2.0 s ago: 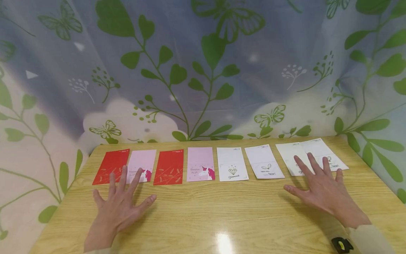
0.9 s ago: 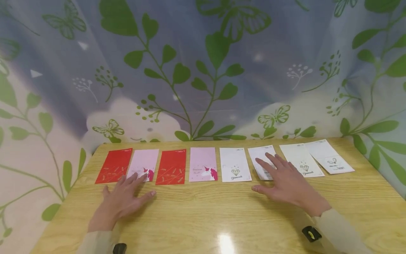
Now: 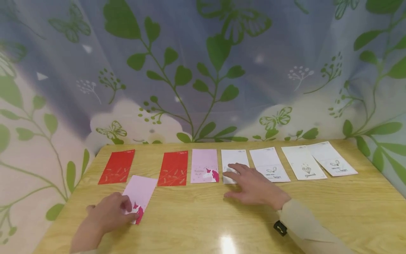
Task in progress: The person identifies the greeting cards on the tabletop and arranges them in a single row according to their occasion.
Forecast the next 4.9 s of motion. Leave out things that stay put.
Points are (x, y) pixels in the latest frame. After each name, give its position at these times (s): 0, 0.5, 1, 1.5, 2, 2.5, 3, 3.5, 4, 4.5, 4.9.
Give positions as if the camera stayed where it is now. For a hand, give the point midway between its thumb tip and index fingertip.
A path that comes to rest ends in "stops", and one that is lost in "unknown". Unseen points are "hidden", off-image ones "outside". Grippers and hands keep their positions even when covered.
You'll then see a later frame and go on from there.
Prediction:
pink unicorn greeting card: (136, 199) (133, 204) (130, 211) (123, 213) (114, 214) (104, 214) stops
left hand: (138, 209) (132, 201) (129, 208) (124, 211) (114, 210) (106, 210) (103, 210) (101, 208) (102, 210) (109, 192) (129, 172)
right hand: (222, 180) (194, 187) (158, 208) (142, 217) (130, 216) (122, 216) (118, 215) (117, 214) (121, 214) (134, 202) (152, 182)

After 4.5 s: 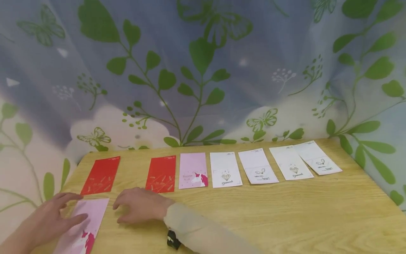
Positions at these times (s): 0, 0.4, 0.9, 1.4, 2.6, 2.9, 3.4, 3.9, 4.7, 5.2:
pink unicorn greeting card: (193, 170) (193, 170) (193, 170) (193, 170) (192, 171) (190, 169) (190, 170) (187, 175) (175, 187) (163, 200)
left hand: (92, 203) (113, 181) (136, 174) (162, 168) (185, 160) (184, 156) (183, 155) (179, 159) (169, 170) (158, 180)
right hand: (119, 212) (139, 189) (166, 166) (191, 160) (197, 161) (197, 155) (197, 152) (195, 155) (186, 167) (175, 177)

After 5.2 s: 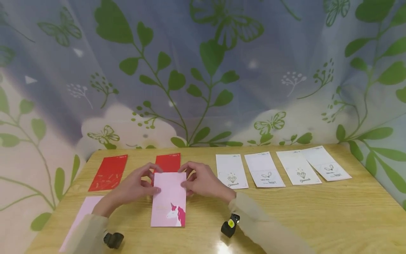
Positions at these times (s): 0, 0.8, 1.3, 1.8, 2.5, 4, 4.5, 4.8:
pink unicorn greeting card: (169, 199) (144, 213) (133, 216) (125, 219) (120, 221) stops
left hand: (164, 179) (143, 191) (122, 196) (119, 203) stops
right hand: (181, 177) (159, 190) (149, 192) (144, 195) (142, 198) (142, 203) stops

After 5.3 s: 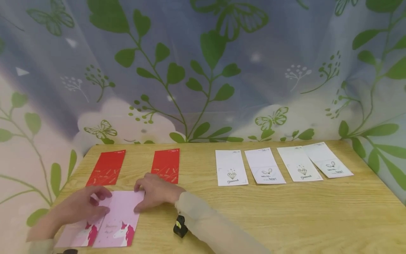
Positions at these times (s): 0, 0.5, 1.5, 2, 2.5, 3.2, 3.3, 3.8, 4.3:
red greeting card with gold pattern: (106, 168) (107, 168) (113, 161) (127, 161) (147, 170) (160, 186) (162, 190) (170, 207) (165, 213)
red greeting card with gold pattern: (165, 167) (165, 167) (174, 164) stops
left hand: (116, 198) (108, 164) (108, 157) (122, 155) (139, 164) (152, 164) (153, 168) (159, 186) (156, 191)
right hand: (139, 198) (143, 181) (170, 169) (163, 156) (163, 150) (173, 163) (175, 166) (179, 183) (177, 188)

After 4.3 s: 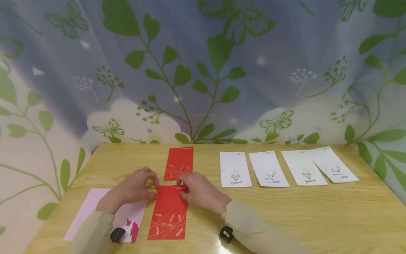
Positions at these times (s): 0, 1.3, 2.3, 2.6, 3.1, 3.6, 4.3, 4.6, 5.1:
red greeting card with gold pattern: (179, 164) (179, 164) (179, 163) (181, 164) (182, 164) (193, 163) (205, 182) (202, 200) (207, 213)
left hand: (161, 190) (159, 193) (175, 155) (176, 157) (175, 152) (181, 149) (193, 162) (191, 177) (185, 198)
right hand: (181, 188) (178, 203) (207, 177) (209, 176) (210, 171) (210, 154) (212, 159) (209, 174) (211, 189)

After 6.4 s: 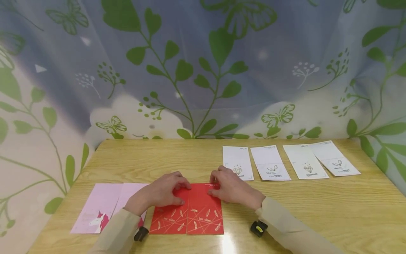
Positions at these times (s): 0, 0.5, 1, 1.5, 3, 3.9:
left hand: (188, 193) (188, 193) (188, 187) (186, 191) (195, 174) (225, 153)
right hand: (210, 186) (210, 186) (210, 182) (212, 186) (222, 173) (240, 154)

